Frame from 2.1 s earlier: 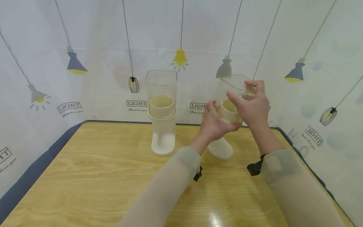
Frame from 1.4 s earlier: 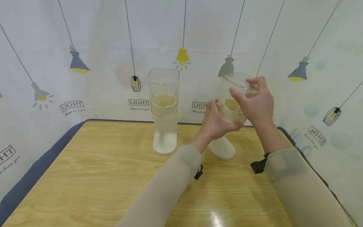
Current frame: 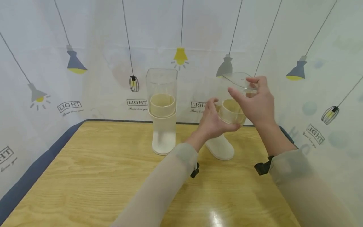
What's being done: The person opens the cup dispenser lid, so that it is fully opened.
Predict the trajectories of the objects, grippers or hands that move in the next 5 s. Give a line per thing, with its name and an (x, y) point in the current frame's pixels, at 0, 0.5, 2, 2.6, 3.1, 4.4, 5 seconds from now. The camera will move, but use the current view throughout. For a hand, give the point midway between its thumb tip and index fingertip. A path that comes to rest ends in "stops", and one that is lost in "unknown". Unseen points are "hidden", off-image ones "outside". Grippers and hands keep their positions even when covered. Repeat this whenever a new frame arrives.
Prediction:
clear plastic dispenser lid: (236, 96) (237, 95) (281, 94) (289, 116) (284, 127) (272, 128) (270, 127)
right hand: (235, 85) (236, 84) (277, 85) (296, 106) (286, 115) (270, 119) (268, 118)

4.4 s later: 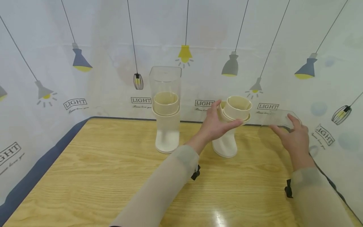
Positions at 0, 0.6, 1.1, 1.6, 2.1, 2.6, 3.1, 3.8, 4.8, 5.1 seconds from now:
left hand: (228, 110) (228, 110) (229, 109) (224, 110) (213, 130) (184, 134) (165, 129) (155, 105) (164, 100) (166, 103)
right hand: (277, 119) (275, 118) (275, 117) (287, 113) (274, 113) (245, 114) (214, 114) (185, 93) (172, 88) (174, 88)

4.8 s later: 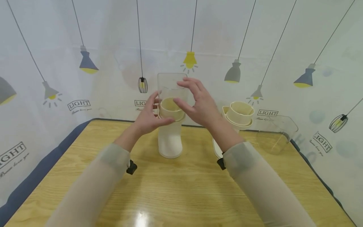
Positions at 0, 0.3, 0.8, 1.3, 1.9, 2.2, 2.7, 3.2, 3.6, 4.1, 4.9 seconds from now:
left hand: (169, 104) (170, 107) (171, 110) (174, 111) stops

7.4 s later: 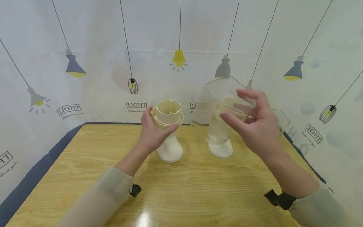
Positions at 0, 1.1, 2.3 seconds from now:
clear plastic dispenser lid: (222, 106) (248, 140) (283, 148)
right hand: (228, 105) (252, 130) (290, 138)

